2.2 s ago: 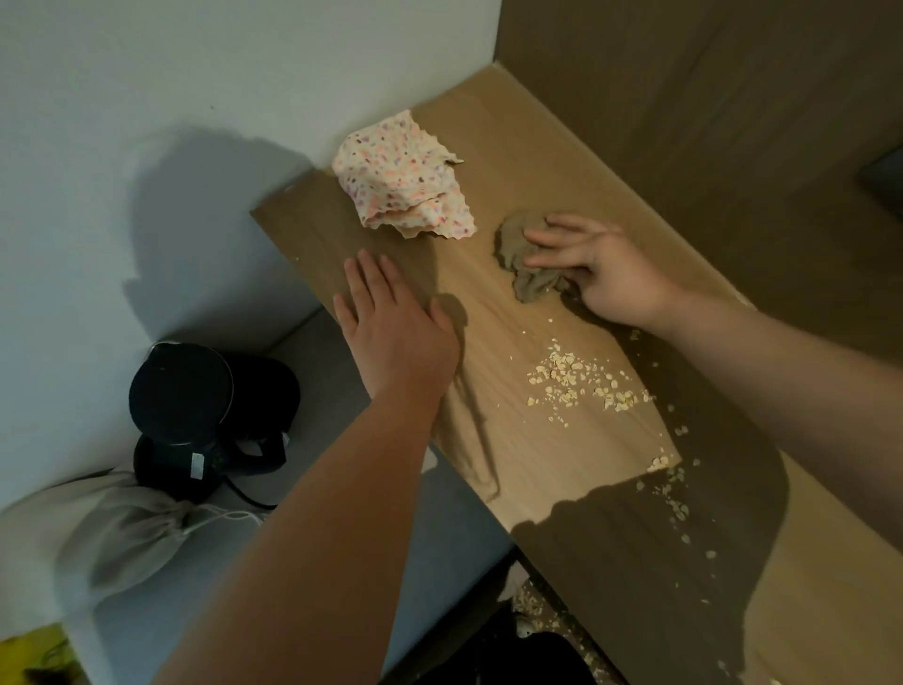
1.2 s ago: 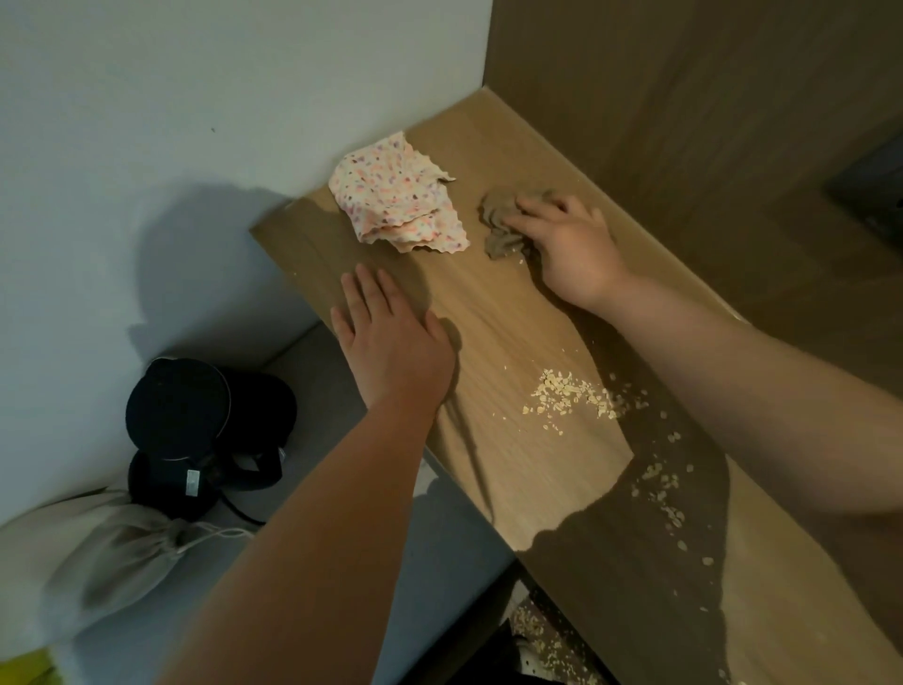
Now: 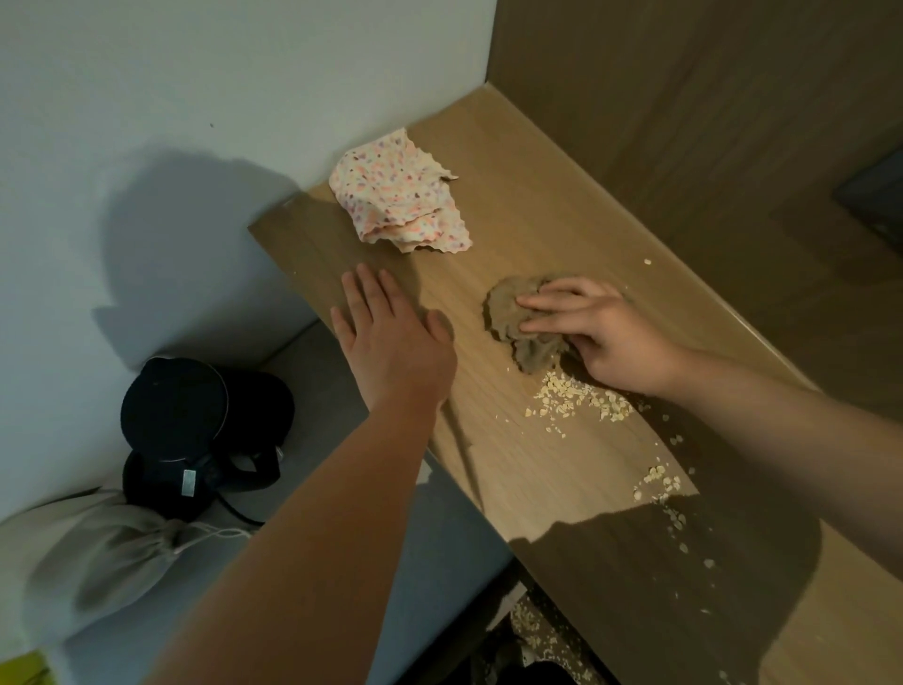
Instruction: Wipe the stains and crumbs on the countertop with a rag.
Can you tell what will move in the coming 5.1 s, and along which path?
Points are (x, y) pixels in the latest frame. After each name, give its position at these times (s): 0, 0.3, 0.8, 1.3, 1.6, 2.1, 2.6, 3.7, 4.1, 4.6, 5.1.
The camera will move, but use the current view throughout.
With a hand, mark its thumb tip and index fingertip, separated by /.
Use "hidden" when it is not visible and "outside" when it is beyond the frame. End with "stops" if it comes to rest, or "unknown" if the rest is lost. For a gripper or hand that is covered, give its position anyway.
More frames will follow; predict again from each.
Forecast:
gray-brown rag: (525, 319) (550, 213) (594, 334) (541, 197) (512, 274) (555, 452) (698, 551) (787, 483) (763, 522) (683, 457) (695, 575)
left hand: (424, 307)/(371, 264) (424, 310)/(372, 265) (424, 308)/(378, 266) (440, 335)/(421, 288) (440, 336)/(422, 285) (444, 336)/(423, 291) (560, 444)/(536, 382) (582, 450)/(556, 392) (580, 453)/(556, 387) (582, 450)/(557, 389) (589, 458)/(568, 395)
right hand: (567, 340)/(515, 321) (589, 222)/(548, 205) (634, 359)/(594, 335) (552, 212)/(537, 186) (534, 291)/(504, 261) (575, 480)/(537, 450) (719, 553)/(696, 557) (789, 480)/(765, 463) (777, 554)/(775, 504) (694, 461)/(672, 427) (680, 582)/(676, 586)

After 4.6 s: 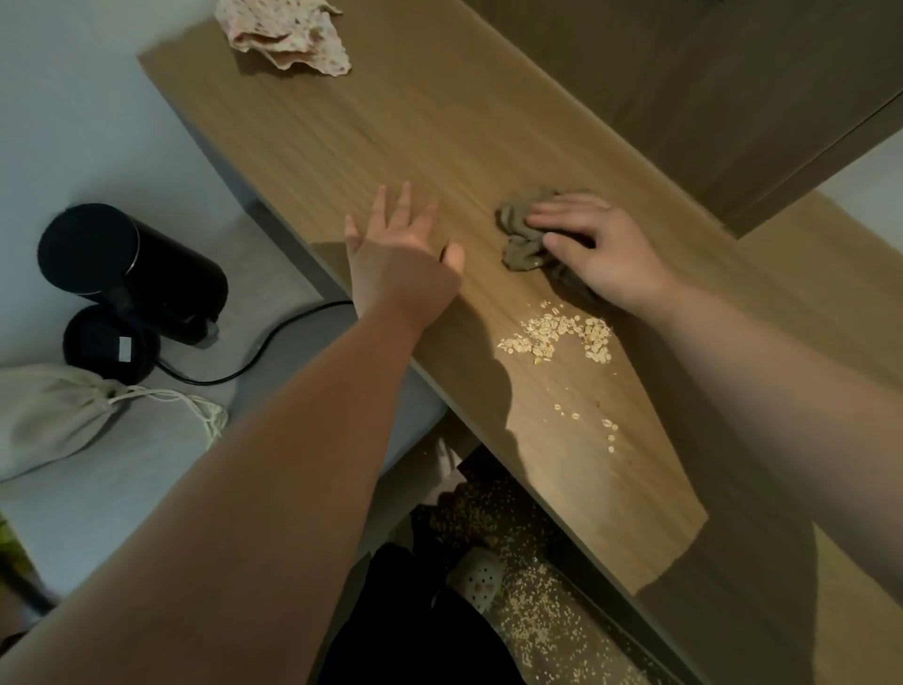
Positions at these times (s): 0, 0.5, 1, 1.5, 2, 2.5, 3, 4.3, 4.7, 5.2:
gray-brown rag: (536, 237) (531, 319) (595, 437) (637, 579) (671, 297) (545, 468) (755, 389) (696, 437) (674, 572) (874, 510)
left hand: (446, 239)/(428, 191) (453, 247)/(438, 197) (516, 309)/(523, 261) (538, 324)/(538, 273) (495, 313)/(520, 258) (501, 308)/(518, 257) (586, 390)/(604, 334) (557, 386)/(586, 333) (555, 384)/(583, 331) (572, 392)/(584, 330)
right hand: (543, 235)/(527, 212) (522, 333)/(510, 325) (587, 478)/(571, 440) (642, 600)/(625, 583) (667, 299)/(663, 270) (555, 490)/(522, 464) (752, 387)/(732, 350) (655, 445)/(650, 402) (663, 603)/(671, 535) (859, 514)/(888, 487)

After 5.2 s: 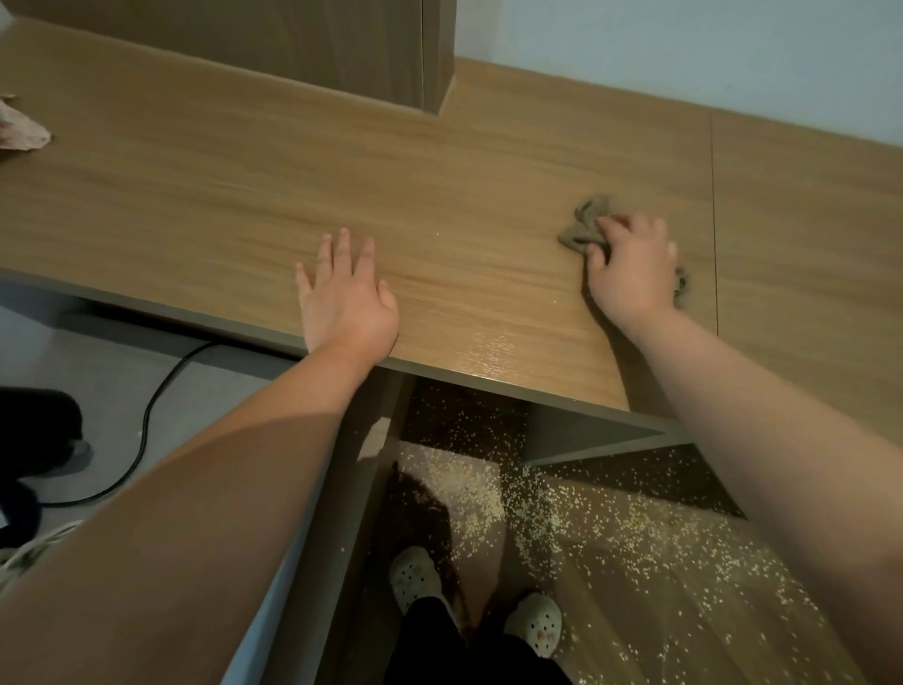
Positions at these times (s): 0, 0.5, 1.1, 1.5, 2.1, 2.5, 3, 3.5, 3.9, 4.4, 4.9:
gray-brown rag: (604, 234) (557, 286) (580, 216) (458, 235) (621, 301) (599, 291) (475, 283) (593, 297) (598, 295) (575, 287) (558, 245)
right hand: (594, 241)/(605, 216) (546, 256)/(539, 233) (570, 227)/(584, 197) (459, 263)/(441, 230) (604, 323)/(618, 281) (585, 321)/(597, 281) (462, 314)/(450, 291) (563, 308)/(578, 281) (591, 321)/(598, 286) (567, 301)/(581, 270) (525, 262)/(534, 237)

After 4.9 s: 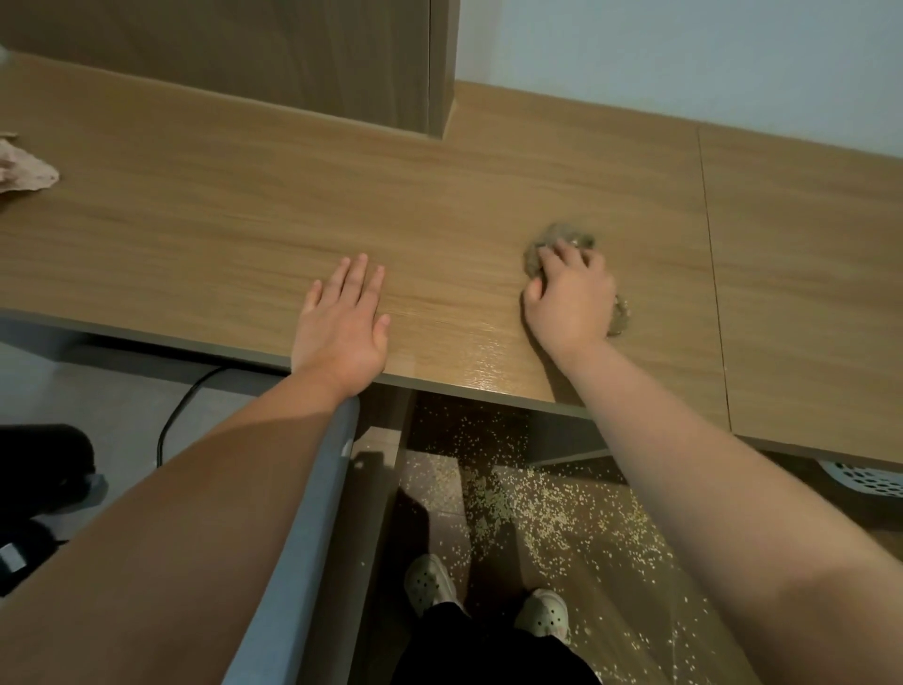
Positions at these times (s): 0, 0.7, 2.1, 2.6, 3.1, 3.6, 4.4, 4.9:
gray-brown rag: (567, 263) (514, 282) (377, 259) (498, 269) (654, 319) (648, 358) (473, 297) (462, 220)
left hand: (383, 309)/(375, 259) (383, 309)/(375, 258) (394, 280)/(368, 213) (525, 303)/(509, 236) (666, 362)/(679, 296) (625, 398)/(660, 346) (431, 277)/(399, 217) (307, 286)/(270, 245)
right hand: (538, 280)/(544, 254) (495, 311)/(488, 279) (509, 258)/(517, 221) (669, 287)/(686, 255) (756, 343)/(759, 310) (737, 348)/(738, 316) (559, 231)/(564, 197) (448, 221)/(470, 188)

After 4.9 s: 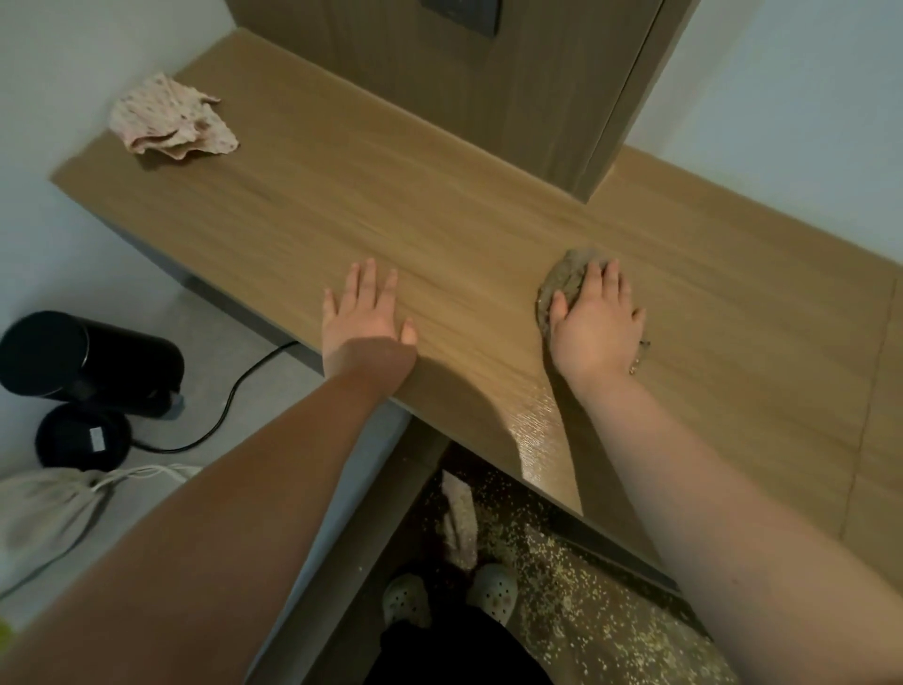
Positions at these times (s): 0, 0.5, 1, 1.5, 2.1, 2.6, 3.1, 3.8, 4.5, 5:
gray-brown rag: (577, 294) (506, 350) (649, 270) (536, 367) (564, 373) (671, 266) (681, 300) (520, 381) (554, 277) (485, 242)
left hand: (403, 312)/(384, 261) (399, 312)/(385, 261) (399, 313)/(387, 262) (399, 311)/(387, 264) (398, 311)/(385, 265) (397, 309)/(386, 263) (397, 311)/(386, 264) (400, 308)/(389, 263) (403, 313)/(390, 265) (324, 300)/(297, 251)
right hand: (562, 292)/(597, 263) (502, 394)/(493, 346) (637, 283)/(650, 247) (518, 395)/(513, 366) (559, 400)/(557, 373) (654, 270)/(668, 261) (682, 297)/(687, 285) (514, 407)/(514, 369) (539, 285)/(551, 258) (473, 258)/(487, 226)

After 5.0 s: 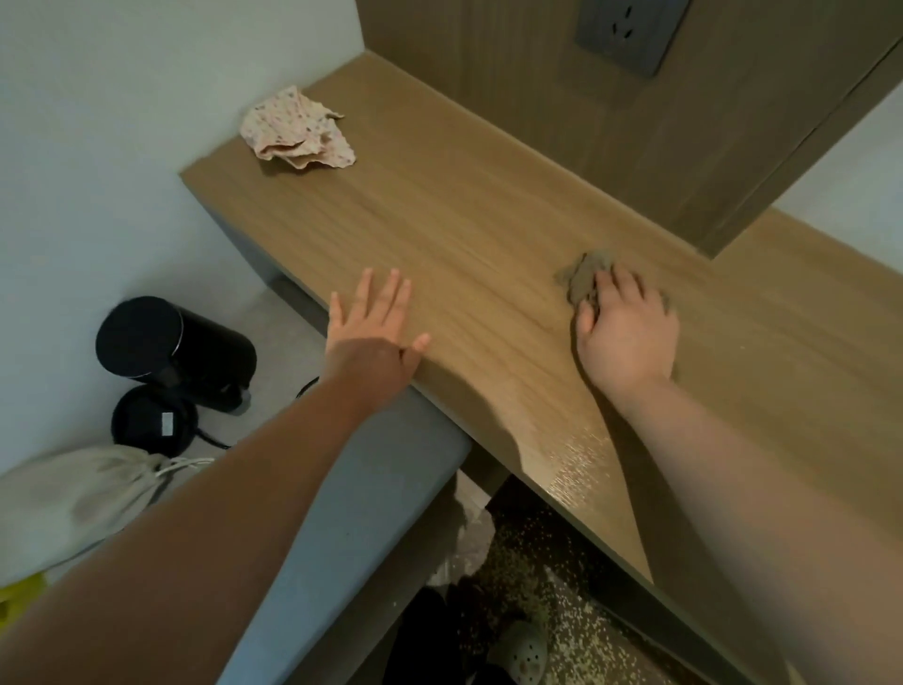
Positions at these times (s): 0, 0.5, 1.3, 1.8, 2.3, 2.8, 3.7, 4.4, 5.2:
gray-brown rag: (598, 287) (478, 405) (615, 308) (564, 253) (545, 244) (508, 301) (370, 208) (400, 224) (502, 231)
left hand: (421, 325)/(402, 271) (417, 326)/(399, 272) (413, 322)/(396, 271) (415, 321)/(394, 267) (383, 307)/(366, 255) (383, 307)/(366, 256) (303, 231)/(276, 199) (302, 236)/(273, 193) (348, 253)/(319, 213)
right hand: (584, 302)/(600, 270) (484, 436)/(471, 402) (577, 322)/(605, 294) (533, 263)/(551, 232) (539, 265)/(539, 234) (518, 326)/(515, 289) (361, 235)/(359, 214) (405, 255)/(391, 230) (494, 244)/(492, 214)

